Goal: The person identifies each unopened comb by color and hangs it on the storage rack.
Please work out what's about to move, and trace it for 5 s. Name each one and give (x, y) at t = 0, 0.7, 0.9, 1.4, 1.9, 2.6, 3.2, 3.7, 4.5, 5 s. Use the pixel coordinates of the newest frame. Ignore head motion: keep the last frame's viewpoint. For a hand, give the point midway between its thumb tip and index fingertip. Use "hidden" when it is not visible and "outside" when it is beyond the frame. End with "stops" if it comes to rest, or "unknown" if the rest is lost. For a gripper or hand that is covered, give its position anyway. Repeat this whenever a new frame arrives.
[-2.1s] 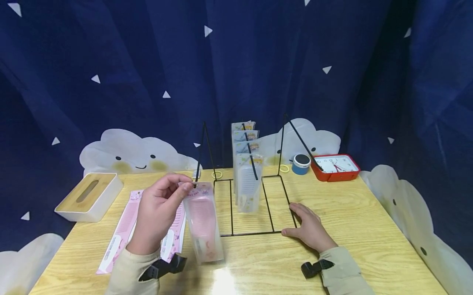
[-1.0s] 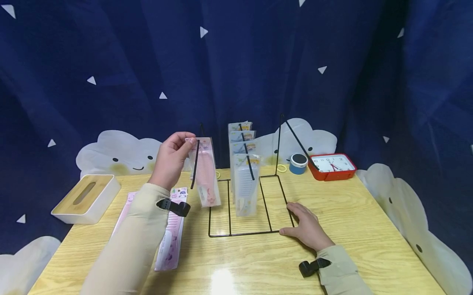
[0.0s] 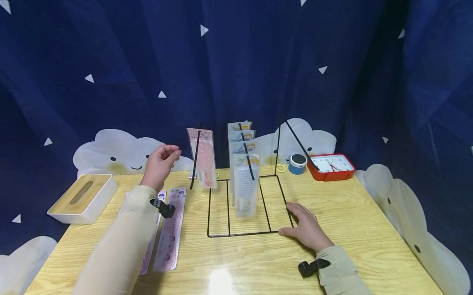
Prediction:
pink comb in clear packaging: (171, 227) (171, 227) (173, 231) (175, 234) (178, 234) (190, 230) (197, 228) (200, 196) (203, 174) (204, 170)
left hand: (182, 150) (178, 187) (178, 190) (179, 197) (181, 187) (185, 192) (190, 185) (194, 164) (198, 141) (189, 149)

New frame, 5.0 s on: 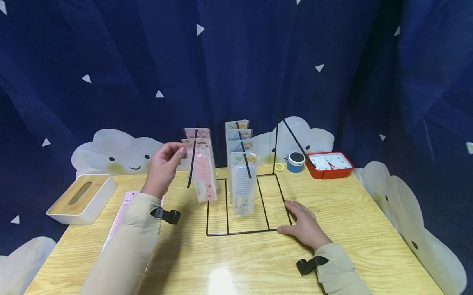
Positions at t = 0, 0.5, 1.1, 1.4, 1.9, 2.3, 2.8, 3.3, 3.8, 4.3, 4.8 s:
pink comb in clear packaging: (152, 229) (152, 229) (152, 229) (154, 230) (161, 235) (176, 234) (184, 231) (194, 231) (195, 225) (197, 210) (199, 189)
left hand: (187, 148) (161, 172) (158, 192) (158, 199) (161, 193) (171, 187) (181, 193) (190, 189) (190, 186) (191, 174) (193, 156)

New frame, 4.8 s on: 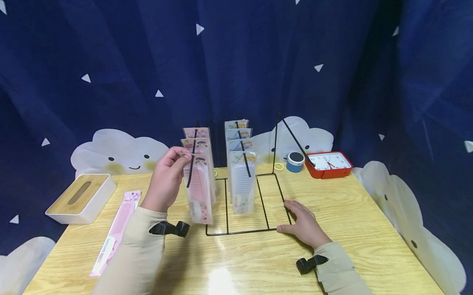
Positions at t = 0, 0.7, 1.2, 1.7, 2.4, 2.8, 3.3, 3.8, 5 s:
pink comb in clear packaging: (117, 230) (117, 230) (117, 230) (117, 230) (134, 242) (138, 239) (156, 245) hidden (200, 210)
left hand: (192, 155) (176, 159) (147, 175) (131, 196) (142, 202) (146, 192) (166, 197) (185, 193) (189, 169)

